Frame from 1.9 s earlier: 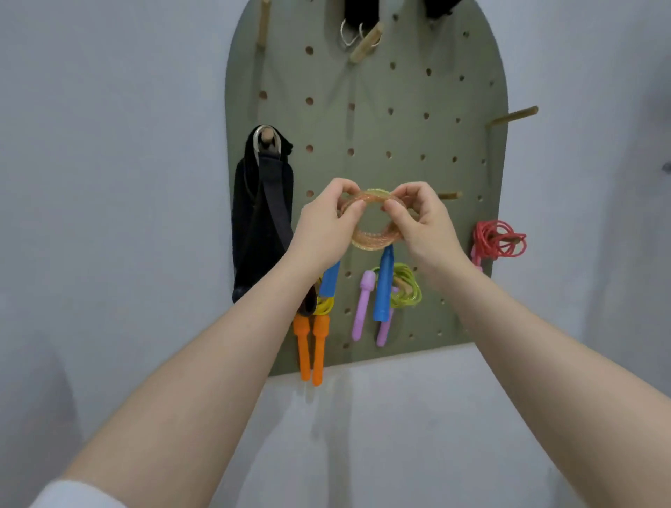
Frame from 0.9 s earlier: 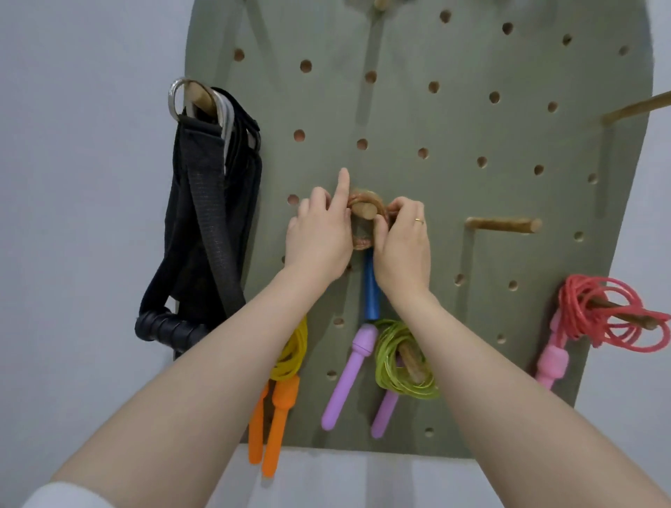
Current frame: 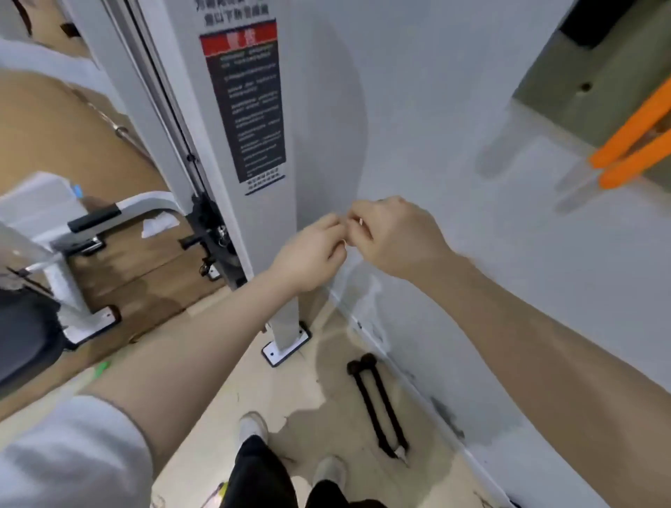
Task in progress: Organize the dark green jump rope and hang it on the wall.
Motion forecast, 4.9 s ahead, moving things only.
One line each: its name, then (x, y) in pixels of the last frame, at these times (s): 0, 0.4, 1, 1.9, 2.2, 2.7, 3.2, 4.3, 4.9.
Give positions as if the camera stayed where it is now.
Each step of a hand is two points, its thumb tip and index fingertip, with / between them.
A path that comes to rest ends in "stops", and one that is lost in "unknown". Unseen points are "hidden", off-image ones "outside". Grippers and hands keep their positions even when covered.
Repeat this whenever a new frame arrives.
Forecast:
dark green jump rope with bright green handles: (97, 434) (97, 434) (97, 434) (97, 434) (107, 434) (114, 423) (114, 429) (145, 409) (156, 407)
left hand: (340, 246)/(341, 250) (216, 299)/(227, 295) (69, 402)/(78, 393) (156, 416)/(158, 409) (168, 402)/(171, 398) (145, 381)/(157, 375) (153, 383)/(169, 386) (138, 409)/(127, 406) (152, 394)/(145, 388)
right hand: (351, 209)/(355, 215) (239, 311)/(246, 319) (145, 361)/(155, 363) (199, 369)/(196, 360) (198, 386)/(199, 378) (205, 388)/(198, 387) (201, 396)/(196, 388) (212, 362)/(217, 359) (205, 388)/(215, 384)

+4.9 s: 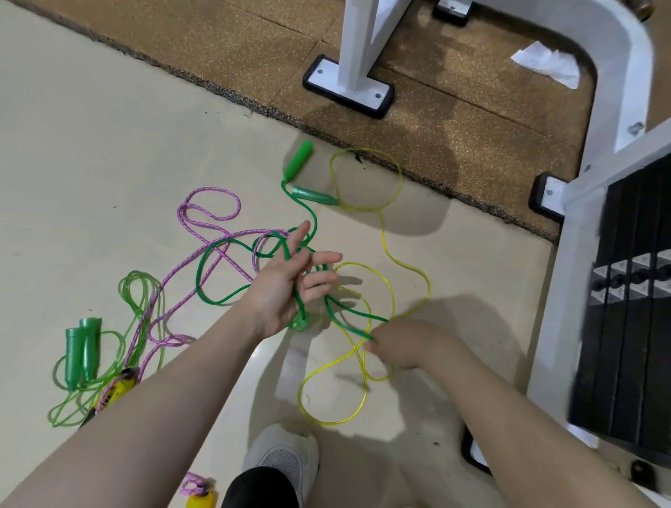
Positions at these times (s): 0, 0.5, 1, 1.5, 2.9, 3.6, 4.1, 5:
dark green jump rope with bright green handles: (288, 262) (318, 282) (331, 316) (372, 308) (328, 318) (326, 289) (326, 303) (317, 273)
left hand: (309, 249)/(312, 224) (365, 267)/(365, 329) (279, 242)/(254, 233) (369, 281)/(419, 291) (316, 239)/(342, 307) (310, 228)/(348, 215) (267, 221)/(231, 193) (300, 215)/(281, 182)
right hand: (364, 343)/(378, 354) (381, 254)/(406, 257) (380, 401)/(362, 386) (391, 243)/(393, 260) (343, 276)/(319, 259) (416, 254)/(433, 272) (392, 327)/(400, 332) (406, 289)/(399, 267)

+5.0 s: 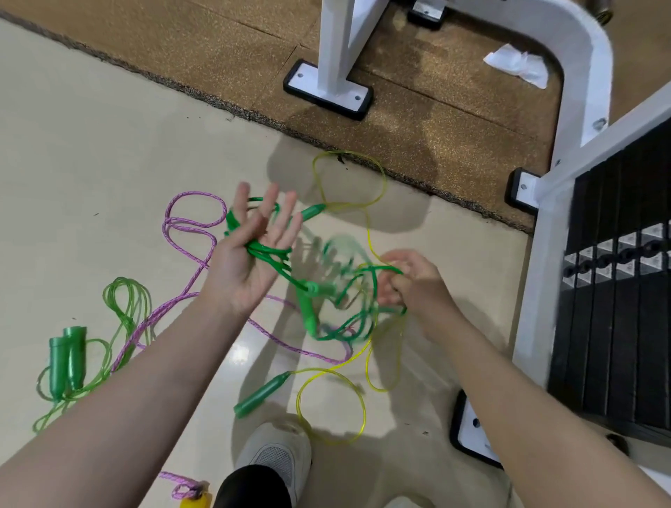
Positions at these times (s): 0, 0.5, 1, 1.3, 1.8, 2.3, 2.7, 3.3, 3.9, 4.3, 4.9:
dark green jump rope with bright green handles: (304, 272) (305, 261) (321, 273) (305, 279) (314, 282) (328, 282) (311, 287) (308, 305) (299, 311) (275, 293) (304, 298)
left hand: (281, 213)/(262, 183) (238, 252)/(211, 217) (333, 262)/(363, 265) (307, 240)/(345, 221) (303, 243)/(326, 277) (230, 231)/(248, 223) (277, 233)/(299, 218) (313, 274)/(354, 288) (308, 250)/(347, 254) (274, 229)/(279, 211) (317, 237)/(365, 225)
right hand: (388, 282)/(381, 262) (464, 237)/(476, 233) (356, 248)/(363, 192) (353, 263)/(352, 275) (345, 261)/(353, 270) (408, 234)/(436, 277) (413, 245)/(393, 254) (323, 305)/(291, 255) (317, 314)/(302, 301) (315, 332)/(319, 340) (333, 317)/(328, 321)

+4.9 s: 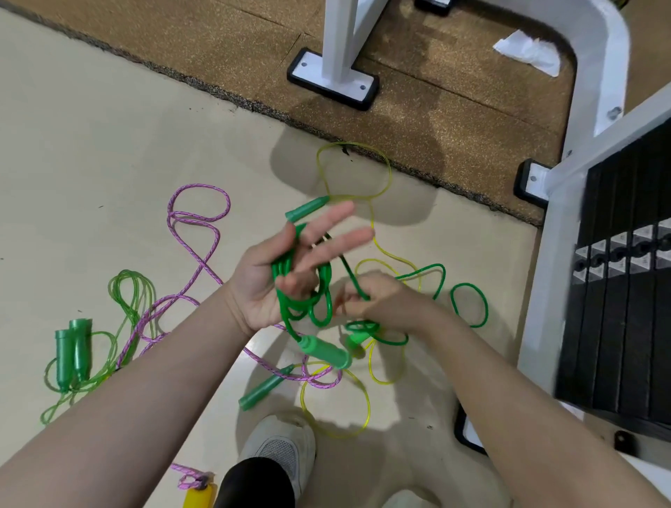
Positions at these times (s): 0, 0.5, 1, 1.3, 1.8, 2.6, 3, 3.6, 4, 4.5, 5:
dark green jump rope with bright green handles: (308, 291) (297, 283) (290, 255) (319, 279) (292, 233) (298, 237) (358, 285) (343, 274) (380, 259) (346, 275) (358, 288)
left hand: (322, 229)/(371, 217) (304, 235)/(311, 227) (311, 210)/(315, 193) (341, 241)/(370, 285) (319, 210)/(316, 194) (327, 211)/(325, 207) (374, 219)/(420, 301) (377, 265)/(378, 280) (424, 252)/(437, 269) (379, 230)/(367, 284) (352, 199)/(382, 290)
right hand: (337, 311)/(332, 315) (317, 267)/(315, 282) (323, 343)/(311, 326) (352, 227)/(359, 234) (338, 369)/(310, 333) (341, 373)/(322, 343) (376, 244)/(376, 259) (355, 278)/(348, 285) (368, 273)/(370, 287) (354, 278)/(368, 252) (361, 269)/(359, 260)

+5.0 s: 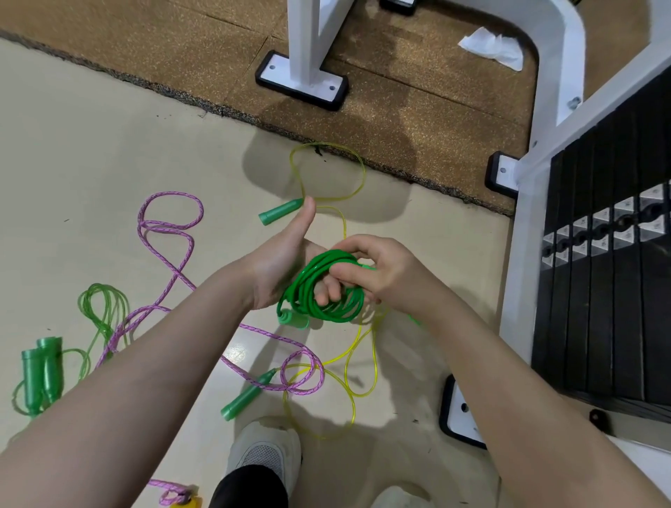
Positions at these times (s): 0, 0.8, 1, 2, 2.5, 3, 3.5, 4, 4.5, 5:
dark green jump rope with bright green handles: (327, 286) (351, 249) (338, 253) (321, 275) (344, 263) (359, 260) (492, 104) hidden hidden hidden
left hand: (317, 197)/(350, 287) (360, 245)/(354, 248) (338, 254)/(331, 248) (318, 275)/(314, 277) (340, 259)/(348, 259) (347, 256)/(352, 252) (509, 80)/(480, 78) unknown
right hand: (330, 267)/(327, 258) (366, 235)/(355, 254) (358, 241)/(353, 260) (329, 283)/(333, 264) (346, 248)/(336, 219) (396, 235)/(355, 225) (493, 90)/(464, 53) unknown

